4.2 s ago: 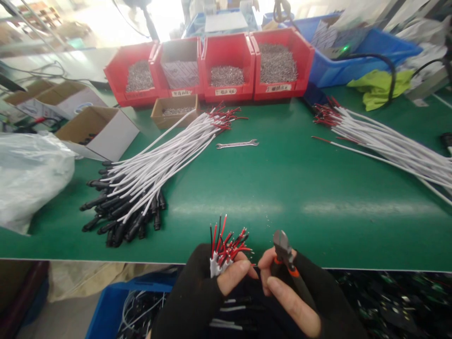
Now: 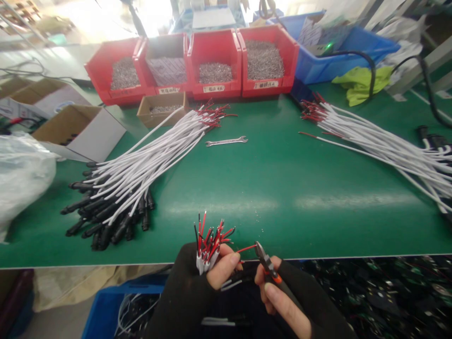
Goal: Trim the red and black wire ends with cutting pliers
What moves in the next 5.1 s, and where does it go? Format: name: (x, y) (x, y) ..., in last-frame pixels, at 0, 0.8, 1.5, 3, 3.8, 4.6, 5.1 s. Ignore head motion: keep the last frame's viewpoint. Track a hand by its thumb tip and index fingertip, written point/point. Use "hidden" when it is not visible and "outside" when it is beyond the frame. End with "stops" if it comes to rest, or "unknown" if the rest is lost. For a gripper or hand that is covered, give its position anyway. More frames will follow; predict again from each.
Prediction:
orange and black cutting pliers: (274, 274) (274, 274) (274, 274) (272, 277) (265, 236) (276, 268) (279, 270)
bunch of white cables with red and black wire ends: (208, 257) (208, 257) (208, 257) (199, 246) (212, 258) (197, 252) (200, 255)
left hand: (236, 252)/(239, 272) (237, 251)/(239, 272) (237, 250)/(239, 271) (221, 233)/(224, 263) (235, 253)/(235, 266) (227, 242)/(243, 244) (230, 244)/(243, 254)
right hand: (260, 279)/(254, 288) (261, 280)/(256, 285) (259, 277)/(254, 290) (244, 273)/(245, 291) (243, 239)/(241, 237) (258, 268)/(248, 270) (266, 275)/(258, 271)

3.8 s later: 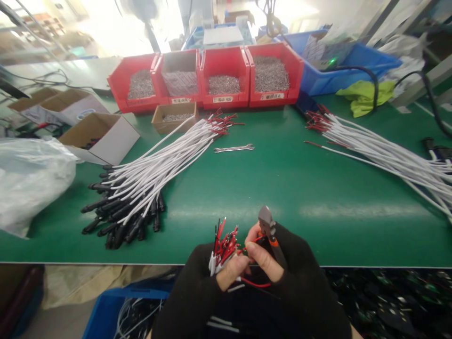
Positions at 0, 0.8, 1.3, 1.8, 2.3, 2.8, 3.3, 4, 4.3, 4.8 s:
orange and black cutting pliers: (273, 240) (284, 273) stops
bunch of white cables with red and black wire ends: (221, 260) (207, 253) (210, 256) (213, 257) (213, 257) (212, 257) (213, 257) (215, 260) stops
left hand: (244, 256)/(243, 269) (236, 244)/(251, 248) (239, 246)/(252, 257) (238, 248)/(243, 259) (237, 249)/(241, 260) (238, 249)/(241, 260) (241, 248)/(250, 260) (243, 249)/(253, 261) stops
right hand: (251, 243)/(249, 241) (266, 272)/(256, 275) (274, 280)/(266, 276) unknown

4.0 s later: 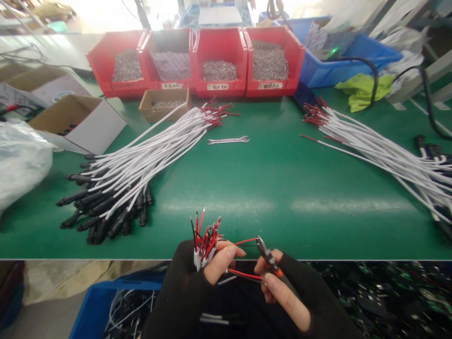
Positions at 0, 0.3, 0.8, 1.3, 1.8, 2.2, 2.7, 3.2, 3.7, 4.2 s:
orange and black cutting pliers: (275, 267) (275, 267) (275, 267) (275, 266) (276, 266) (272, 263) (285, 252) (269, 241) (308, 248) (253, 245)
bunch of white cables with red and black wire ends: (203, 256) (204, 256) (205, 256) (205, 256) (205, 256) (206, 256) (203, 254) (206, 255) (210, 251) (219, 253)
left hand: (232, 244)/(242, 257) (230, 246)/(242, 258) (230, 247)/(242, 260) (231, 246)/(241, 258) (231, 246)/(243, 258) (233, 245)/(243, 257) (232, 244)/(241, 260) (232, 250)/(230, 265) (231, 252)/(231, 250) (248, 257)/(252, 260)
right hand: (261, 272)/(258, 273) (260, 271)/(258, 272) (262, 271)/(258, 271) (261, 269)/(257, 275) (261, 267)/(259, 274) (257, 257)/(259, 285) (275, 250)/(259, 253) (239, 245)/(242, 259) (266, 254)/(264, 257) (238, 252)/(237, 226)

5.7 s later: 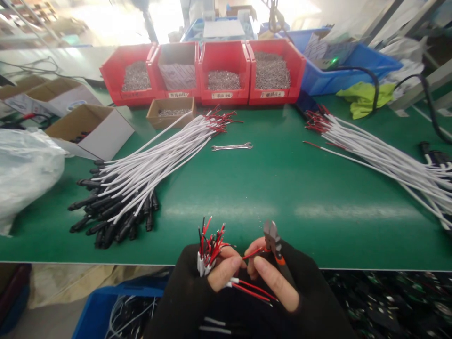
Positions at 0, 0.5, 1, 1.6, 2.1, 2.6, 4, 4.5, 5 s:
orange and black cutting pliers: (278, 255) (285, 279) (282, 280) (278, 282) (279, 283) (299, 270) (281, 280) stops
left hand: (239, 254)/(244, 268) (238, 256)/(241, 270) (237, 256)/(240, 270) (238, 254)/(241, 272) (238, 254)/(241, 271) (238, 255)/(240, 274) stops
right hand: (254, 254)/(248, 260) (267, 278)/(262, 289) unknown

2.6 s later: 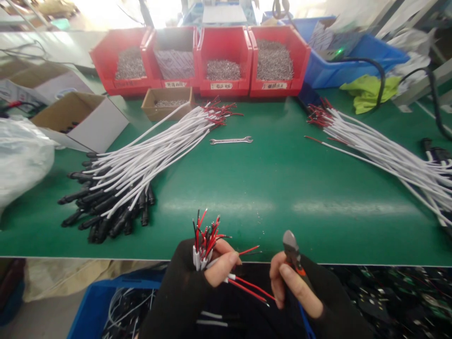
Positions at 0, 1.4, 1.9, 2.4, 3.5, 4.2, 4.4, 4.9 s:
orange and black cutting pliers: (297, 266) (278, 275) (278, 275) (278, 276) (283, 269) (254, 255) (266, 244) (281, 246)
bunch of white cables with red and black wire ends: (203, 255) (205, 255) (205, 255) (205, 255) (207, 250) (222, 254) (213, 253) (207, 255)
left hand: (235, 251)/(237, 269) (232, 257)/(233, 272) (233, 257)/(234, 271) (234, 257)/(234, 271) (225, 248)/(230, 247) (241, 252)/(244, 240) (241, 253)/(241, 249) (234, 254)/(234, 269)
right hand: (270, 259)/(266, 283) (264, 280)/(257, 278) unknown

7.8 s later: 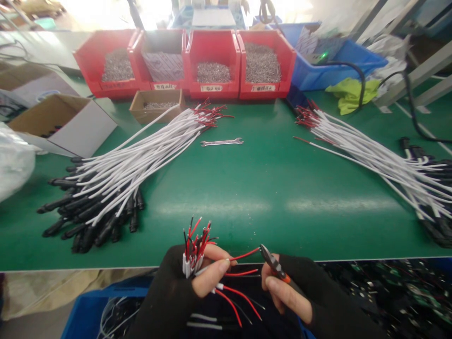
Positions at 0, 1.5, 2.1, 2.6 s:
right hand: (259, 274)/(267, 295) (262, 279)/(262, 273) (264, 278)/(262, 284) (265, 277)/(262, 282)

